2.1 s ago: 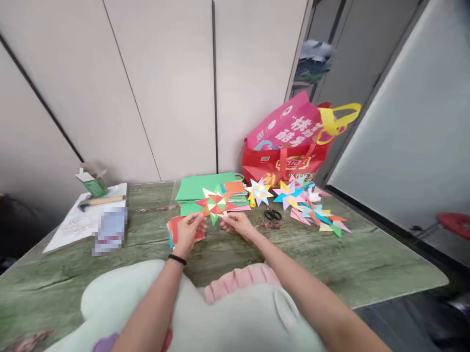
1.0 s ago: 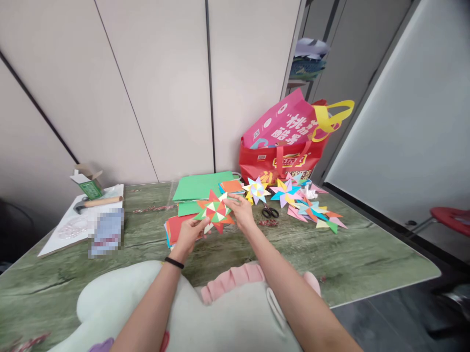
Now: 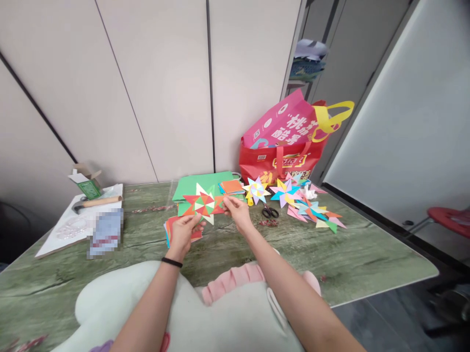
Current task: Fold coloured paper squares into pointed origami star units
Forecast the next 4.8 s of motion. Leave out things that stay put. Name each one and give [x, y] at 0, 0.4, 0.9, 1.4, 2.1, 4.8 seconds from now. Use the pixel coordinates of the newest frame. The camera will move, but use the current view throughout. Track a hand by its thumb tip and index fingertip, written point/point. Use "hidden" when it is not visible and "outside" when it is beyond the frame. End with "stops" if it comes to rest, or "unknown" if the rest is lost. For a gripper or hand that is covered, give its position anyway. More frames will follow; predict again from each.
blue, yellow and purple origami star: [283, 192] [283, 192] [283, 192] [283, 192] [283, 192] [266, 198]
right hand: [224, 200]/[223, 200] [227, 198]/[226, 202] [220, 206]/[220, 206] [223, 204]/[223, 208] [287, 194]/[298, 189] unknown

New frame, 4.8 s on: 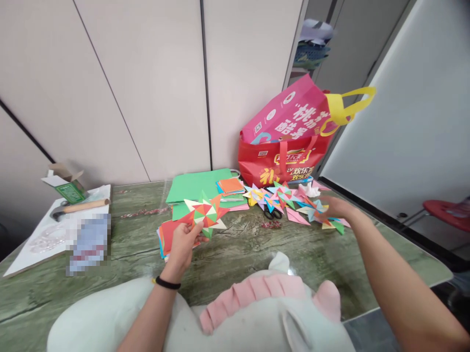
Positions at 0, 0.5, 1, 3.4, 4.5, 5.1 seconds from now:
red, green and cream origami star: [205, 215] [205, 217] [205, 215] [302, 211] stops
blue, orange and pink origami star: hidden [325, 203] [293, 196] [286, 200] stops
stack of coloured paper squares: [178, 236] [178, 236] [178, 236] [183, 237] [187, 236] [190, 228]
left hand: [208, 222]/[201, 226] [208, 222]/[200, 227] [208, 222]/[201, 225] [169, 227]/[159, 220] [172, 225]/[162, 220] [189, 226]/[175, 213]

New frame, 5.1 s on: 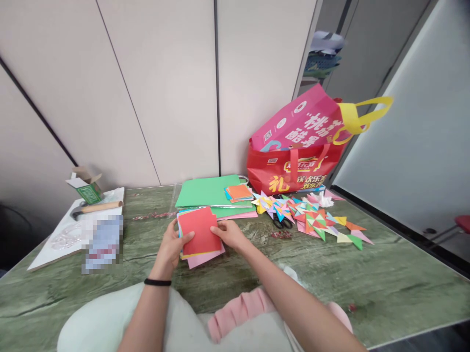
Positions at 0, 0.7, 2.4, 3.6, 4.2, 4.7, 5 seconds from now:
stack of coloured paper squares: [199, 233] [206, 227] [204, 244] [207, 247] stops
pink paper square: hidden hidden [204, 241] [210, 228] [211, 218] [209, 224] [214, 227]
left hand: [199, 231]/[184, 217] [203, 227]/[189, 209] [200, 238]/[196, 222] [202, 230]/[204, 230] [210, 231]/[192, 205] [209, 230]/[197, 206] [212, 231]/[210, 216]
right hand: [210, 230]/[212, 231] [216, 229]/[217, 218] [224, 251]/[212, 245] [216, 235]/[214, 229] [215, 233]/[220, 230] [214, 236]/[218, 233] [219, 231]/[222, 229]

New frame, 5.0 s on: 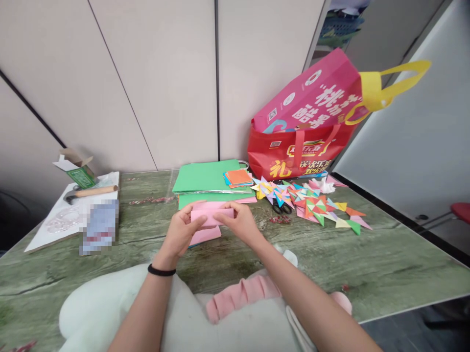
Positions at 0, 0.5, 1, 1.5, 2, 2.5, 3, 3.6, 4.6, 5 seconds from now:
left hand: [208, 216]/[207, 201] [213, 223]/[206, 203] [210, 218]/[207, 205] [209, 216]/[208, 204] [210, 217]/[208, 207] [207, 214]/[208, 207] [206, 213]/[207, 206] [205, 214]/[206, 208] [208, 216]/[209, 213] [209, 215]/[208, 206]
right hand: [215, 216]/[219, 214] [217, 213]/[217, 204] [218, 211]/[218, 207] [218, 211]/[218, 204] [218, 211]/[220, 207] [218, 211]/[221, 208] [218, 211]/[222, 207] [219, 211]/[221, 207] [218, 212]/[218, 212] [219, 211]/[219, 214]

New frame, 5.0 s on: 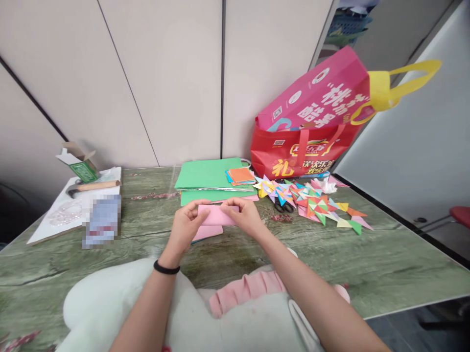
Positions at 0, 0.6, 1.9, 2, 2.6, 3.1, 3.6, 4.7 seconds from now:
pink paper square: [217, 215] [217, 208] [225, 200] [224, 200] [223, 201] [217, 208] stops
left hand: [213, 210]/[211, 202] [220, 215]/[216, 210] unknown
right hand: [223, 206]/[221, 209] [225, 201]/[223, 206] [235, 194]/[232, 199] [234, 195]/[231, 198] [232, 195]/[230, 199] [225, 201]/[223, 204] [224, 202]/[222, 204] [223, 204]/[227, 193]

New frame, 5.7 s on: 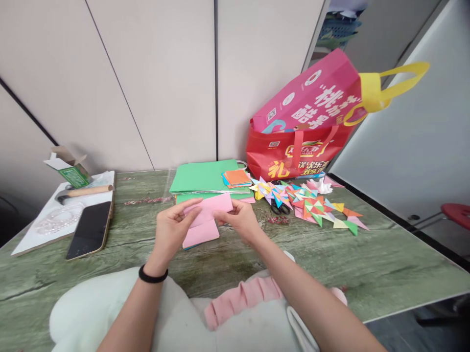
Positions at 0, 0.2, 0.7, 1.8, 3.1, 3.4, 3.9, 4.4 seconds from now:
pink paper square: [209, 208] [207, 207] [204, 205] [209, 221] [213, 211] [215, 210] [215, 216] [209, 208]
left hand: [201, 208]/[202, 201] [200, 208]/[200, 200] [196, 206]/[196, 197] [209, 218]/[210, 209] [216, 220]/[216, 215] [210, 220]/[211, 214] [220, 227]/[217, 222] [213, 219]/[209, 212]
right hand: [215, 214]/[216, 209] [216, 212]/[217, 208] [221, 206]/[221, 206] [216, 217]/[212, 213] [218, 221]/[213, 203] [220, 221]/[215, 202] [218, 225]/[212, 208] [225, 218]/[221, 195]

